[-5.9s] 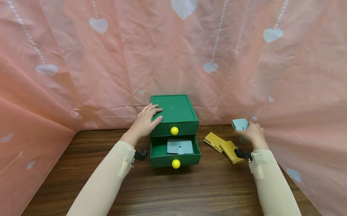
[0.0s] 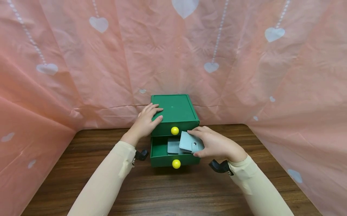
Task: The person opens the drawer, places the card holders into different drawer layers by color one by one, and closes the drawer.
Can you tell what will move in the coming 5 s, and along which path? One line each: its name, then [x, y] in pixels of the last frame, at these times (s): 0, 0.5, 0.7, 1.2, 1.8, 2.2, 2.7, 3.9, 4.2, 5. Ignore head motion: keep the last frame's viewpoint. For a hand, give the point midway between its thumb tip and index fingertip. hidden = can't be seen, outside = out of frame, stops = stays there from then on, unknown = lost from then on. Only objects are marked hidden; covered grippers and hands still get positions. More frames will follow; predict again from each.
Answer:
light blue card holder: [191, 143] [185, 144] [181, 147] stops
right hand: [193, 143] [187, 145] [185, 145] [184, 146] [185, 145] [185, 146] [185, 148] [184, 157] [183, 160] [181, 165]

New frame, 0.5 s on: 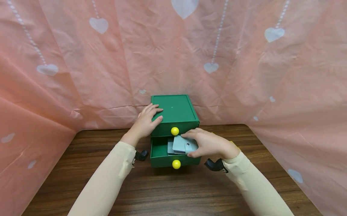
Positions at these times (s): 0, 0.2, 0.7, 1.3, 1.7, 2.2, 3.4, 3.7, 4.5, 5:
right hand: [187, 145] [184, 146] [184, 146] [185, 146] [185, 147] [185, 148] [184, 157] [183, 160] [181, 165] [181, 165]

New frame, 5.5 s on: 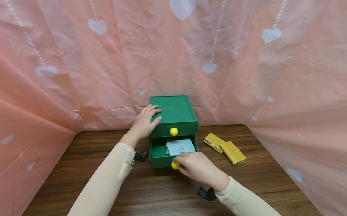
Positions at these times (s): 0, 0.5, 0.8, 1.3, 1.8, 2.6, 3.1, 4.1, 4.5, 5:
green drawer with yellow knob: [175, 156] [175, 155] [175, 154] [174, 151] [174, 148] [174, 144] stops
right hand: [180, 167] [179, 166] [179, 164] [178, 160] [177, 156] [176, 149] [176, 147] stops

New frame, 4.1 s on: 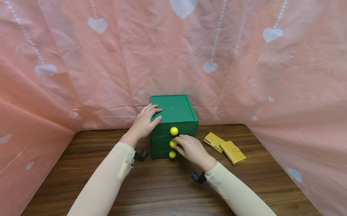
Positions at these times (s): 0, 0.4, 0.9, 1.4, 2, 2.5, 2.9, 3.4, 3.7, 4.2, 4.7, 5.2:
right hand: [176, 146] [176, 145] [176, 145] [178, 148] [179, 153] [178, 156] stops

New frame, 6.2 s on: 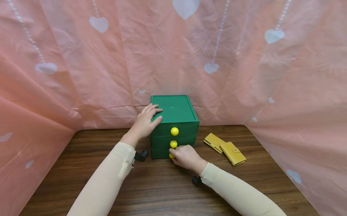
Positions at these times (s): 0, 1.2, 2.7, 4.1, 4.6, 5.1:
green drawer with yellow knob: [172, 154] [173, 158] [173, 163] [174, 167] stops
right hand: [176, 157] [177, 163] [178, 171] [179, 177] stops

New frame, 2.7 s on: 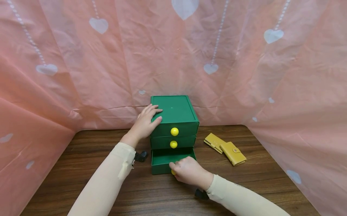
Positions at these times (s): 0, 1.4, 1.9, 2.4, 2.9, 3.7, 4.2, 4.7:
right hand: [178, 172] [179, 178] [179, 179] [179, 180] [182, 176] [189, 164] [201, 157] [214, 154]

